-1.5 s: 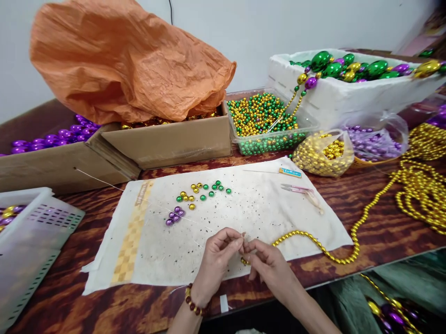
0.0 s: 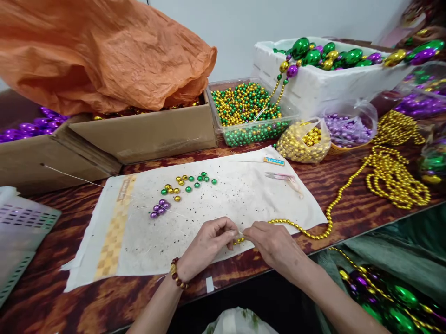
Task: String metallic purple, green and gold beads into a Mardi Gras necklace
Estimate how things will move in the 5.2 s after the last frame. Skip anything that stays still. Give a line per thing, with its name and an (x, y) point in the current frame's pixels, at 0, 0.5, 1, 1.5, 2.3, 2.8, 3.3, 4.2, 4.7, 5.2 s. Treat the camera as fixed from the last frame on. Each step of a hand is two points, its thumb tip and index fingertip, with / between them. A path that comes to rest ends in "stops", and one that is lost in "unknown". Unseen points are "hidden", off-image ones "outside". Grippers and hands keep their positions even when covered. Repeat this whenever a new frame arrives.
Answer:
left hand: (237, 231)/(239, 238) (233, 221)/(236, 222) (232, 220)/(235, 227) (235, 225)/(237, 231) (235, 227)/(241, 230) (233, 220)/(236, 230) (233, 222)/(236, 230) (239, 227)/(240, 236) (235, 226)/(237, 236) (235, 228)/(237, 238)
right hand: (249, 235)/(245, 243) (242, 224)/(233, 214) (242, 224)/(237, 216) (240, 219)/(235, 223) (241, 223)/(237, 227) (240, 222)/(238, 226) (245, 216)/(240, 219) (241, 221)/(240, 228) (248, 216)/(242, 217) (242, 219)/(238, 222)

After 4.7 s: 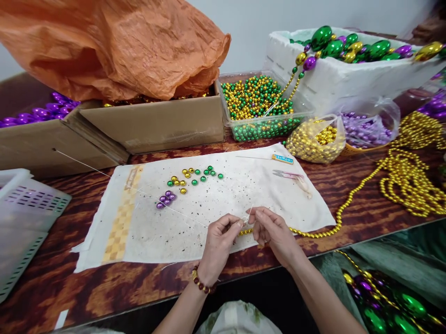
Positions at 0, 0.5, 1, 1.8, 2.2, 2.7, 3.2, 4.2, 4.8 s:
right hand: (256, 212)/(250, 213) (250, 215)/(245, 217) (264, 202)/(263, 209) (250, 232)/(241, 236) (248, 233)/(239, 239) (244, 216)/(245, 225) (248, 223)/(242, 225) (244, 222)/(244, 223) (256, 198)/(255, 203)

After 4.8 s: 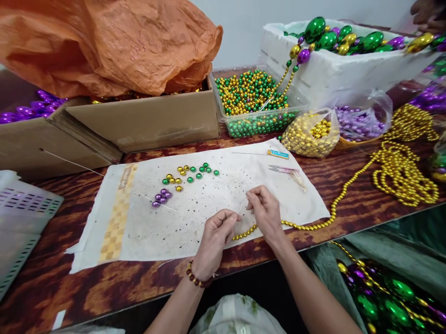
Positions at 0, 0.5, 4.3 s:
left hand: (236, 215)/(241, 222) (196, 209)/(202, 201) (167, 231)/(165, 210)
right hand: (252, 193)/(250, 199) (210, 223)/(204, 228) (263, 204)/(259, 203)

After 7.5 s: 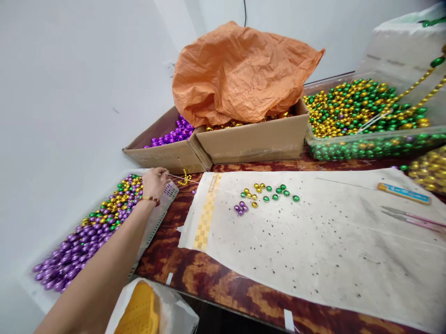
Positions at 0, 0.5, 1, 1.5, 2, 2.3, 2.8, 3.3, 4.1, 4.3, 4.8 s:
pink thread snips: (415, 219) (415, 219) (415, 219) (407, 207) (424, 202) outside outside (410, 204) (373, 208) (363, 226) (356, 239)

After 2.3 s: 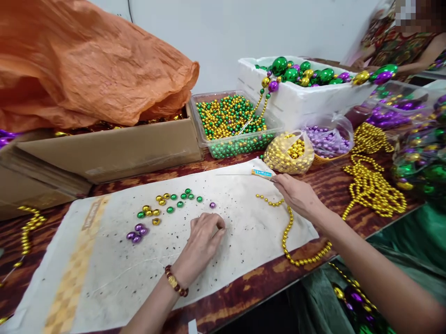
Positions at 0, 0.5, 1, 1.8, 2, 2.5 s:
pink thread snips: (281, 185) (290, 156) (262, 186) (249, 195) (245, 210) (242, 223)
left hand: (221, 228)/(224, 231) (217, 200)/(219, 199) (216, 199)/(219, 200) (205, 211)/(208, 208) (208, 233)/(208, 226) (213, 225)/(216, 224)
right hand: (276, 183)/(272, 180) (287, 155)/(280, 153) (257, 188)/(252, 184) (247, 197)/(247, 194) (245, 213)/(243, 210) (242, 226)/(238, 222)

